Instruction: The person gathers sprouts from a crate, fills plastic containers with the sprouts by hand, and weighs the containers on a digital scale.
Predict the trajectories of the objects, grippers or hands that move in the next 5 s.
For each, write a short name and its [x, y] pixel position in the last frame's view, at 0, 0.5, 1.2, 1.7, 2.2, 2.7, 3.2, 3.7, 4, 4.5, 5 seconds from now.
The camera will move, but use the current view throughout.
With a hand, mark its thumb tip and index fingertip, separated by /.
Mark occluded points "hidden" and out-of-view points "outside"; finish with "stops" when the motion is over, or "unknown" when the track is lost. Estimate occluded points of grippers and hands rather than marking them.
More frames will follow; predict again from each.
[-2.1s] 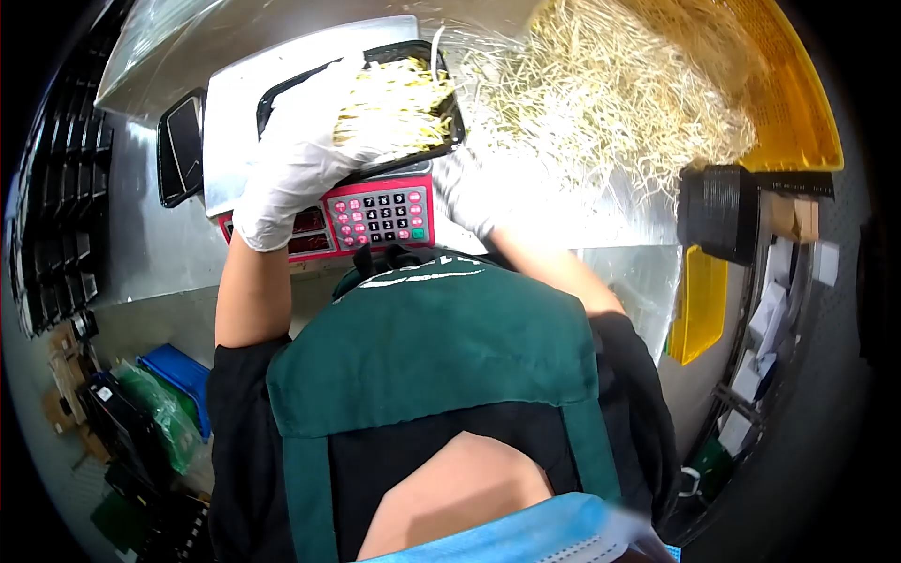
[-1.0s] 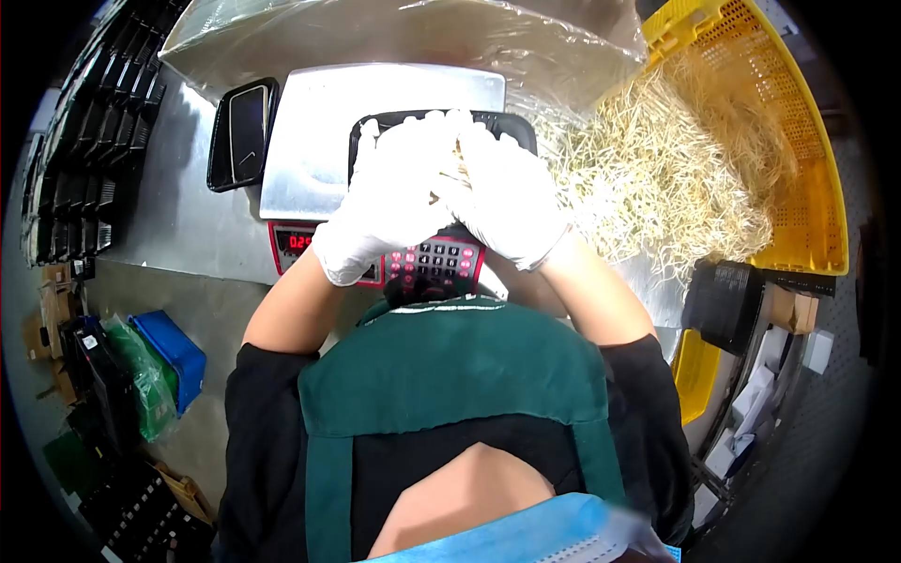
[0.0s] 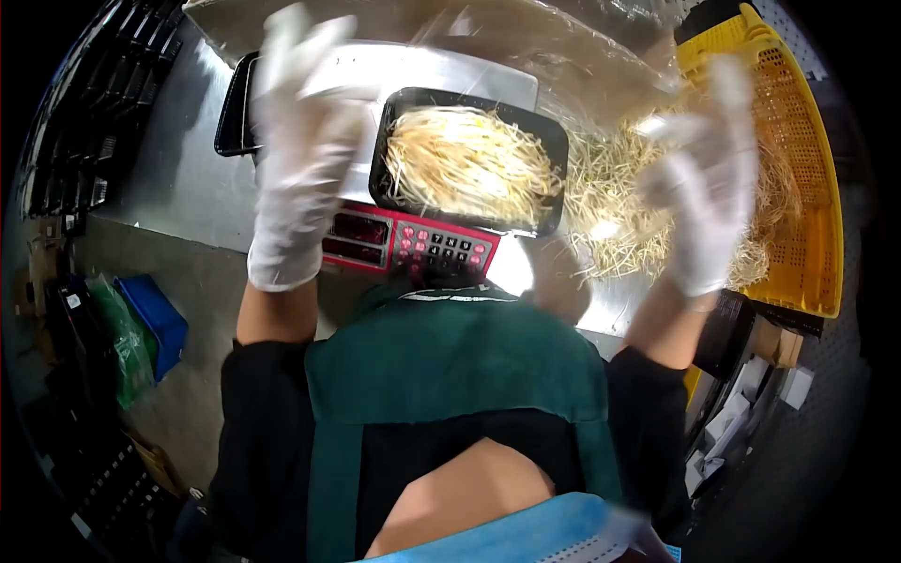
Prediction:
black plastic tray: [469, 160] [469, 160] [435, 155] [365, 156] [125, 152] [124, 143] stops
black plastic tray: hidden hidden hidden hidden hidden hidden [730, 338] [569, 151] [470, 121] [456, 103] [458, 107]
clear plastic lid: [655, 141] [464, 158] [433, 151] [354, 156] [117, 153] hidden hidden hidden hidden hidden hidden
left hand: [364, 113]/[346, 52] [403, 94]/[402, 70] [409, 102]/[421, 69] [315, 196]/[325, 187] [118, 163]/[130, 165] [208, 91]/[205, 78] [626, 273]/[639, 226] [533, 144]/[527, 129] [392, 129]/[388, 119] [377, 87]/[354, 86] [588, 278]/[599, 210]
right hand: [665, 141]/[692, 71] [543, 124]/[533, 126] [485, 119]/[496, 64] [429, 219]/[428, 205] [507, 167]/[508, 149] [719, 316]/[747, 328] [733, 348]/[739, 349] [698, 203]/[705, 186] [699, 154]/[699, 148] [676, 355]/[679, 353] [689, 143]/[706, 109]

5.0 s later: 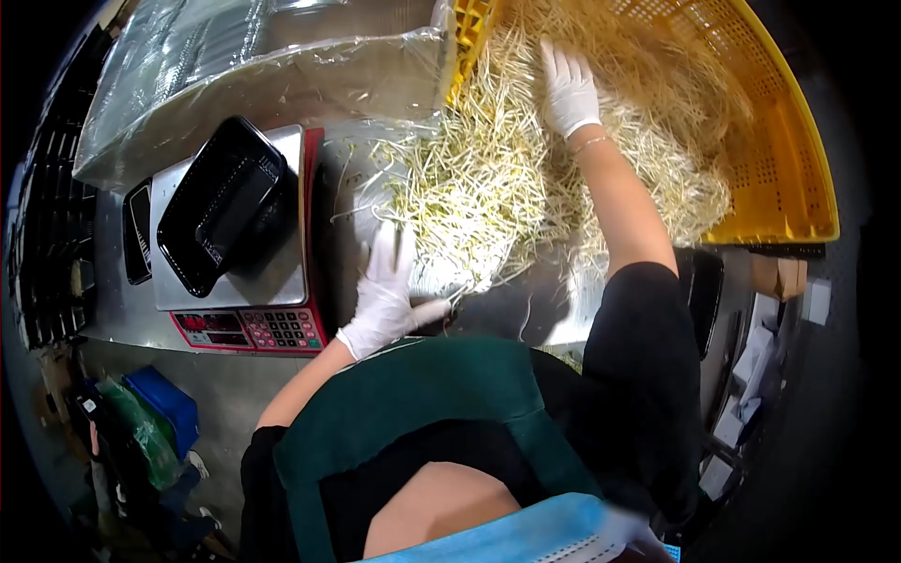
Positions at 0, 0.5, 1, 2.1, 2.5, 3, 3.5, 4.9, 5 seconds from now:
bunch of bean sprouts: hidden [532, 64] [449, 257] [456, 232] [470, 271] [487, 244] [476, 211] [431, 245] [435, 232]
left hand: [441, 304]/[415, 228] [436, 271]/[406, 213] [450, 289]/[428, 220] [436, 245]/[441, 195] [433, 275]/[453, 245] [460, 231]/[472, 186] [439, 217]/[440, 171] [412, 246]/[392, 188] [375, 263]/[357, 209]
right hand: [554, 85]/[548, 33] [556, 77]/[544, 32] [444, 243]/[433, 204] [466, 120]/[530, 76] [511, 157]/[518, 116] [487, 207]/[500, 169] [512, 223]/[515, 165] [420, 277]/[448, 198] [428, 269]/[456, 195]

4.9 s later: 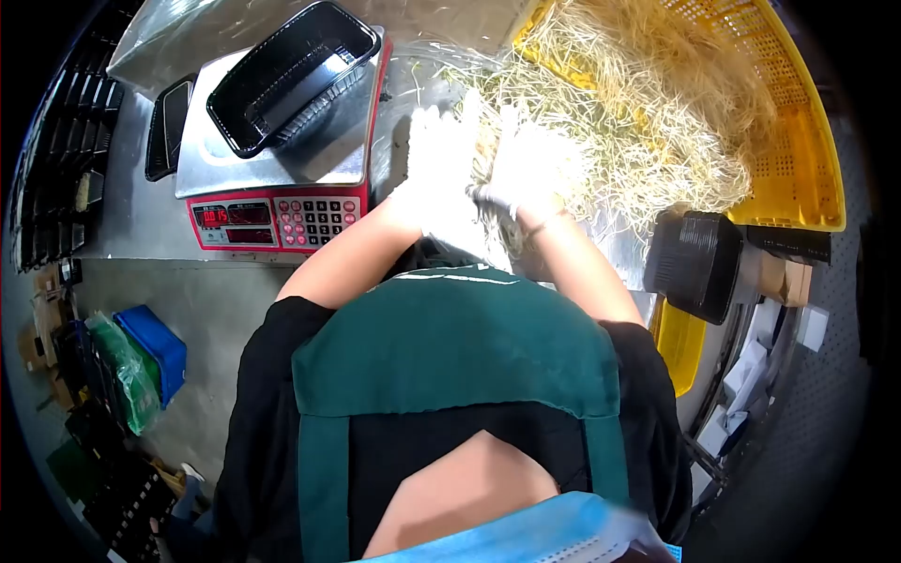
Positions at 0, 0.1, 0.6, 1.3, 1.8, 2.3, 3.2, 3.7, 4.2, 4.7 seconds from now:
black plastic tray: [293, 79] [293, 79] [336, 48] [312, 111] [304, 126] [321, 123] [251, 132] [275, 129] [269, 129] [226, 150]
bunch of bean sprouts: [500, 148] [500, 142] [544, 143] [270, 98] [283, 120] [328, 111] [250, 128] [275, 129] [279, 126] [225, 148]
left hand: [477, 150]/[470, 91] [453, 144]/[452, 85] [296, 95]/[273, 39] [257, 113]/[251, 78] [316, 141]/[285, 50] [323, 131]/[318, 88] [172, 133]/[169, 103] [294, 142]/[311, 95] [282, 138]/[294, 91] [209, 176]/[204, 104]
right hand: [475, 188]/[514, 116] [485, 180]/[519, 119] [530, 166]/[545, 98] [246, 126]/[258, 91] [352, 157]/[321, 78] [396, 120]/[408, 73] [469, 74]/[476, 56] [320, 122]/[309, 85] [477, 93]/[474, 77] [328, 116]/[350, 40]

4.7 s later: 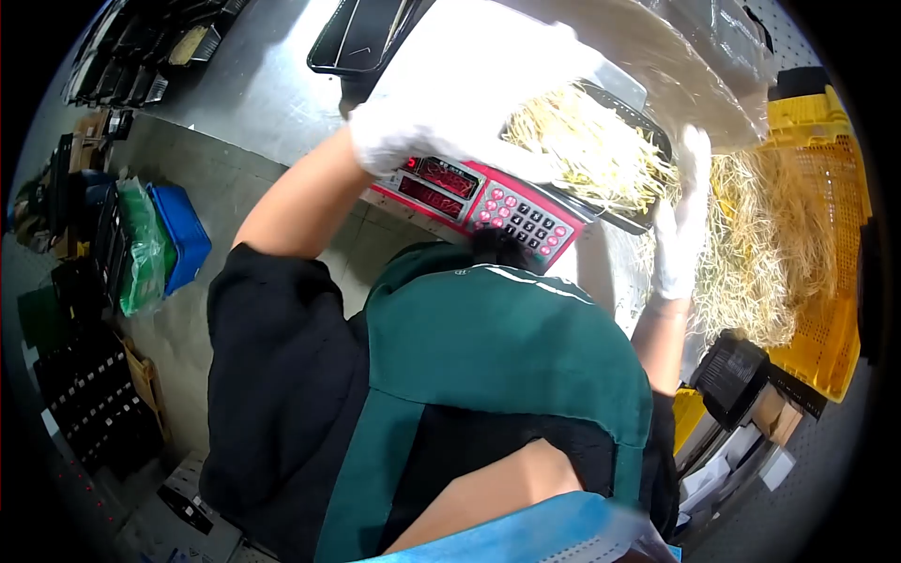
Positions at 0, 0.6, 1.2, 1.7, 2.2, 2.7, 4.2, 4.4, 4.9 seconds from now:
black plastic tray: [584, 149] [576, 132] [572, 135] [572, 135] [572, 135] [572, 135] [548, 124] [549, 129] [567, 125]
clear plastic lid: hidden hidden [749, 166] [570, 135] [584, 179] [564, 150] [546, 123] [547, 127] [566, 120]
bunch of bean sprouts: [584, 146] [588, 140] [571, 135] [571, 135] [571, 135] [571, 135] [548, 120] [555, 127] [567, 123]
left hand: [545, 155]/[569, 73] [595, 174]/[618, 118] [473, 23]/outside [540, 53]/[536, 39] [510, 146]/[529, 128] [503, 174]/[528, 147] [522, 44]/[513, 12] [547, 82]/[560, 40] [509, 82]/[501, 58]
right hand: [658, 188]/[695, 140] [693, 32]/[697, 13] [793, 146]/[820, 109] [649, 120]/[647, 111] [656, 102]/[651, 82] [618, 98]/[616, 84] [606, 115]/[633, 71] [600, 118]/[628, 65] [642, 155]/[659, 132]

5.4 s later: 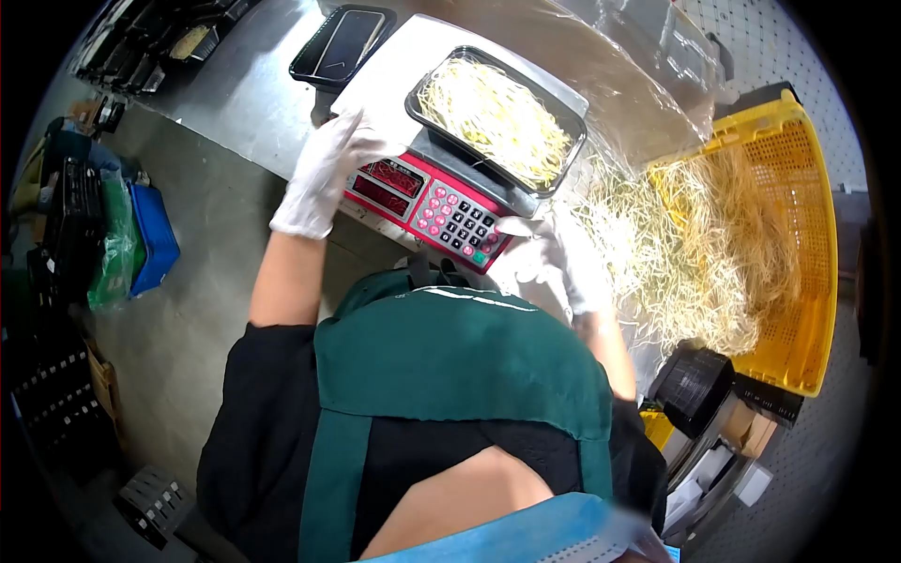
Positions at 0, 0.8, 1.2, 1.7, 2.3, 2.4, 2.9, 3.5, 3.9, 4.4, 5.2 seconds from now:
black plastic tray: [496, 121] [269, 65] [172, 35] [193, 10] hidden hidden hidden hidden hidden hidden hidden
black plastic tray: hidden hidden hidden hidden [731, 397] [695, 338] [505, 114] [520, 104] stops
clear plastic lid: [496, 118] [267, 63] [169, 33] [189, 6] hidden hidden hidden hidden hidden hidden hidden
bunch of bean sprouts: [496, 118] [268, 65] [169, 33] [189, 6] hidden hidden hidden hidden hidden hidden hidden
bunch of bean sprouts: hidden hidden hidden hidden hidden hidden hidden [701, 310] [663, 258] [665, 270] [633, 258]
stack of black plastic trays: [690, 388] [690, 388] [690, 388] [690, 388] [690, 388] [690, 388] [690, 408] [723, 395] stops
left hand: [364, 112]/[379, 115] [261, 94]/[279, 81] [180, 45]/[187, 50] [306, 49]/[309, 32] [635, 317]/[630, 310] [668, 312]/[663, 293] [460, 105]/[456, 98] [481, 90]/[444, 49] [646, 233]/[674, 207] [620, 285]/[657, 245] [604, 274]/[635, 268]
right hand: [565, 204]/[533, 217] [501, 75]/[493, 75] [575, 136]/[576, 133] [698, 347]/[732, 347] [712, 398]/[718, 398] [689, 380]/[691, 374] [687, 402]/[690, 414] [703, 315]/[713, 293] [650, 277]/[680, 240] [713, 331]/[728, 305] [708, 334]/[729, 343]

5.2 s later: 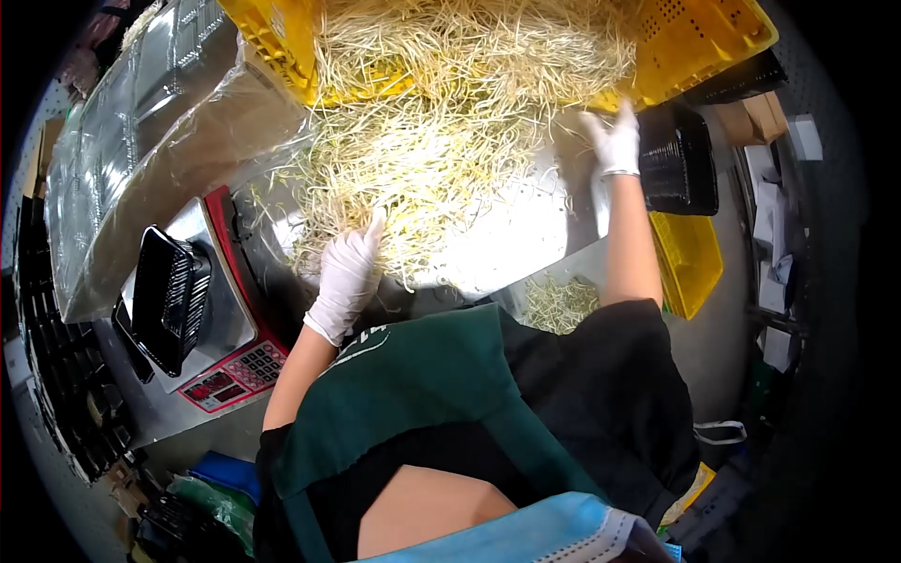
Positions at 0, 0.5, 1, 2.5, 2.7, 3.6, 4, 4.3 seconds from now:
bunch of bean sprouts: [373, 204] [383, 204] [383, 210] [417, 181] [396, 204] [379, 226] [380, 183] [423, 155]
left hand: [370, 251]/[381, 212] [373, 248]/[384, 209] [372, 249]/[381, 209] [394, 180]/[409, 151] [369, 229]/[382, 206] [361, 221]/[339, 183] [343, 201]/[338, 169] [316, 243]/[329, 221]
right hand: [575, 117]/[613, 92] [571, 127]/[586, 116] [517, 128]/[539, 113] [503, 70]/[506, 33] [472, 77]/[465, 38] [379, 261]/[372, 187] [396, 199]/[380, 128] [457, 137]/[425, 107]

